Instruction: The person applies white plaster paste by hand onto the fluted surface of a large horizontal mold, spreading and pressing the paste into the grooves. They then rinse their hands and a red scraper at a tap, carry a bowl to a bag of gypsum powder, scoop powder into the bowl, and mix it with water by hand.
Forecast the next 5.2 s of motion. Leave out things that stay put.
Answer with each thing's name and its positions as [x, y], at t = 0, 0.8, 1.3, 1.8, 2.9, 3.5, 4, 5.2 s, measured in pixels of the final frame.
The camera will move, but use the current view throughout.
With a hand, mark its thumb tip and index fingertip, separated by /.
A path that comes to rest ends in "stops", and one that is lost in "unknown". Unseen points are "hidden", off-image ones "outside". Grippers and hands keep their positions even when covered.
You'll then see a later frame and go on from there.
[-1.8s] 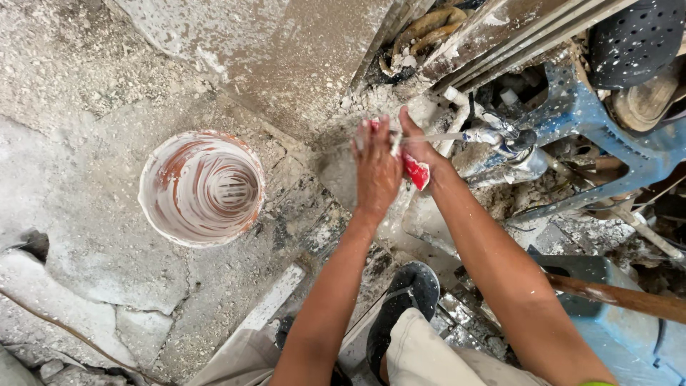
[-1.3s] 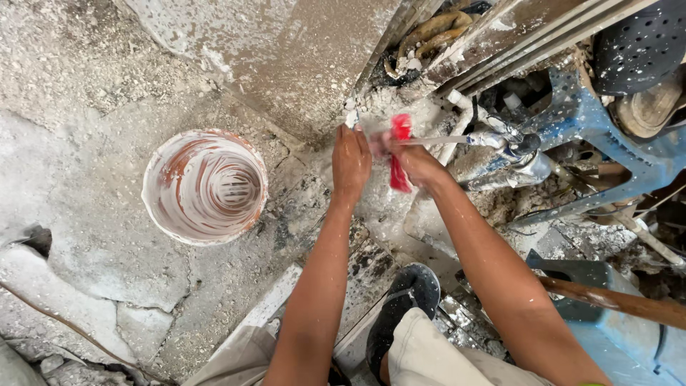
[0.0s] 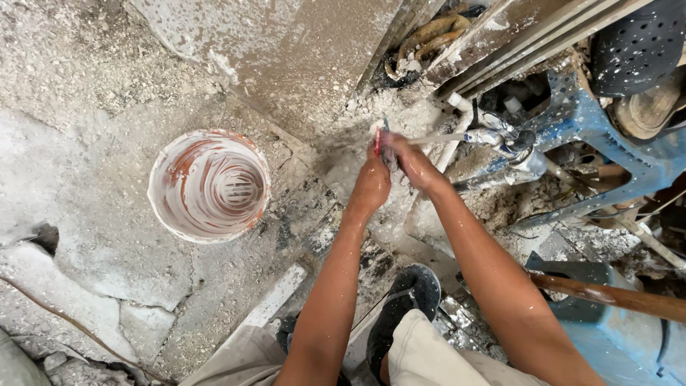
red scraper: [378, 144] [376, 136] [366, 153] [384, 138] [378, 164] [371, 151] [369, 138] [381, 134]
blue scraper: [388, 148] [392, 157] [401, 135] [408, 134] hidden [407, 140] [399, 146] [402, 173]
left hand: [381, 167]/[370, 145] [379, 150]/[376, 145] [372, 159]/[370, 161] [392, 147]/[384, 129] [375, 158]/[379, 151] [370, 147]/[370, 146] [382, 145]/[371, 130] [381, 151]/[374, 128]
right hand: [385, 137]/[375, 134] [391, 171]/[380, 142] [396, 134]/[385, 136] [409, 132]/[396, 114] [398, 124]/[392, 131] [389, 138]/[390, 141] [397, 134]/[386, 115] [402, 140]/[389, 141]

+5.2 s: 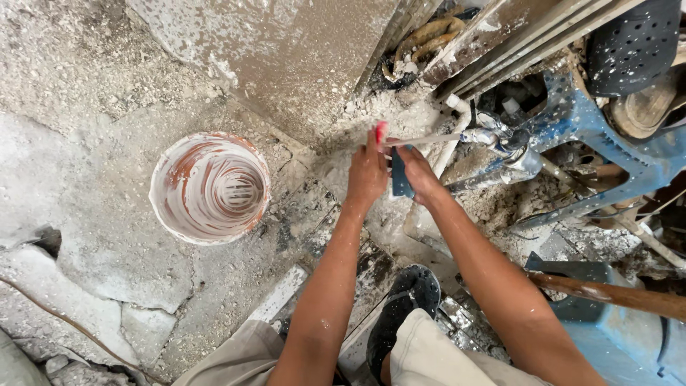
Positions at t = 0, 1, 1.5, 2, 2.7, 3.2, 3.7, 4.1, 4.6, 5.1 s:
plaster-coated orange bowl: [210, 188] [200, 193] [304, 142] [375, 156] [386, 158] stops
red scraper: [381, 136] [369, 163] [402, 154] [523, 141] [522, 133] [521, 137] [523, 138] [523, 146] [521, 156] [522, 163]
blue scraper: [401, 175] [382, 179] [432, 167] [534, 142] [531, 133] [530, 136] [532, 138] [532, 147] [530, 155] [532, 162]
black tap handle: [517, 139] [517, 139] hidden hidden [491, 114] [489, 115] [488, 117] [490, 125] [494, 127] [495, 128]
left hand: [380, 153]/[373, 130] [212, 235]/[215, 227] [255, 165]/[243, 141] [325, 160]/[317, 134] [328, 163]/[325, 132] [329, 165]/[326, 131] [329, 167]/[325, 135] stops
right hand: [401, 142]/[388, 143] [346, 138]/[336, 134] [383, 154]/[382, 156] [523, 122]/[519, 107] [509, 113]/[504, 101] [504, 116]/[498, 101] [507, 119]/[495, 104] [507, 128]/[491, 116] [509, 136]/[493, 123] [512, 145]/[497, 139]

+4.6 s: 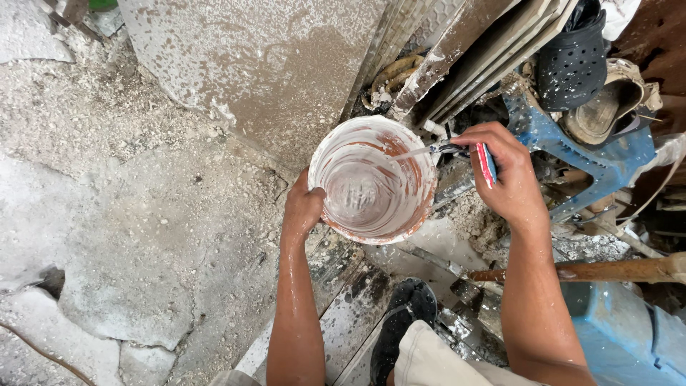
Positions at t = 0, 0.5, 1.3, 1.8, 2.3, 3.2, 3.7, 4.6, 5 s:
plaster-coated orange bowl: [372, 180] [371, 180] [341, 175] [219, 166] [216, 157] [228, 147] [242, 143] [208, 136] [176, 146]
red scraper: [483, 165] [486, 171] [500, 217] [352, 196] [358, 177] [356, 183] [363, 175] [361, 184] [359, 185]
blue scraper: [491, 164] [493, 170] [408, 184] [359, 192] [361, 191] [365, 189] hidden hidden hidden
left hand: [320, 193]/[313, 164] [319, 194]/[314, 165] [291, 202]/[286, 175] [192, 224]/[169, 201] [190, 220]/[166, 194] [199, 215]/[161, 186] [211, 210]/[174, 176] [200, 211]/[155, 187] [176, 219]/[129, 203]
right hand: [472, 150]/[456, 140] [476, 157]/[462, 153] [461, 172]/[455, 173] [333, 187]/[320, 182] [336, 160]/[330, 158] [346, 170]/[332, 157] [354, 140]/[342, 154] [342, 157]/[341, 161] [338, 164]/[337, 164]

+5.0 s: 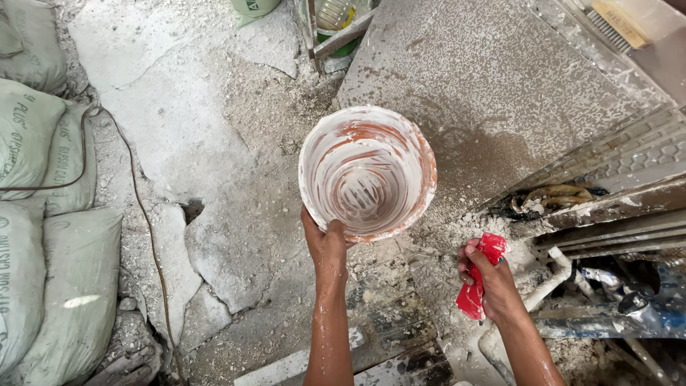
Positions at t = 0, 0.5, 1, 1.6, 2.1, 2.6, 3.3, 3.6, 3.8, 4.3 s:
plaster-coated orange bowl: [368, 174] [392, 177] [279, 122] hidden hidden hidden hidden hidden hidden hidden
red scraper: [480, 276] [479, 276] [562, 285] hidden hidden hidden hidden hidden hidden outside
left hand: [339, 223]/[311, 195] [349, 223]/[328, 191] [205, 214]/[163, 172] unknown
right hand: [470, 248]/[467, 247] [468, 247]/[464, 249] [539, 247]/[530, 233] unknown

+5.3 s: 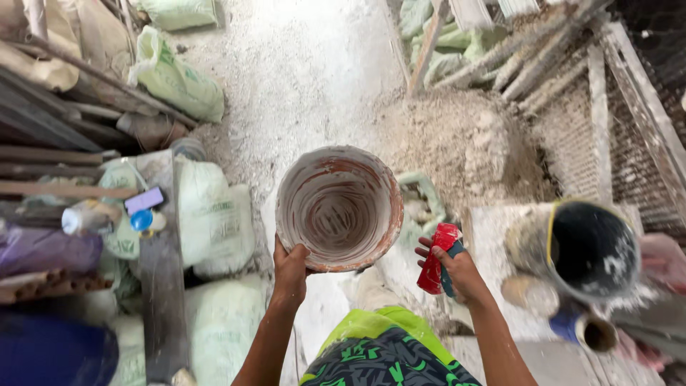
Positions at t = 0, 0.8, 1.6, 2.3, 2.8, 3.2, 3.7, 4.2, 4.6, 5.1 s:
plaster-coated orange bowl: [339, 209] outside outside outside outside outside outside outside outside outside
red scraper: [437, 258] outside outside outside outside outside outside outside outside outside
blue scraper: [452, 261] outside outside outside outside outside outside outside outside outside
left hand: [305, 250]/[292, 222] [289, 6]/[279, 1] outside outside outside outside outside outside outside outside
right hand: [435, 248]/[427, 240] [376, 6]/[379, 7] outside outside outside outside outside outside outside outside

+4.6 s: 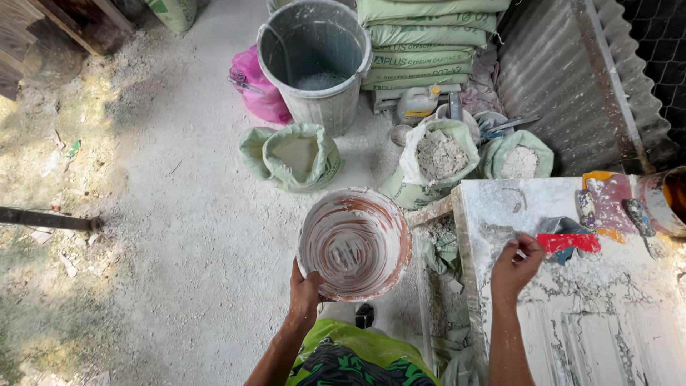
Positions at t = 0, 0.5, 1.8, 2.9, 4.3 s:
plaster-coated orange bowl: [354, 244] [311, 251] [334, 233] [333, 218] [333, 218]
left hand: [319, 276]/[310, 250] [281, 287]/[276, 265] [312, 234]/[321, 223] [289, 152]/[288, 138] [297, 167]/[298, 154]
right hand: [514, 242]/[523, 240] [423, 281]/[421, 275] [363, 289]/[364, 288] [305, 152]/[310, 157] [325, 177]/[322, 174]

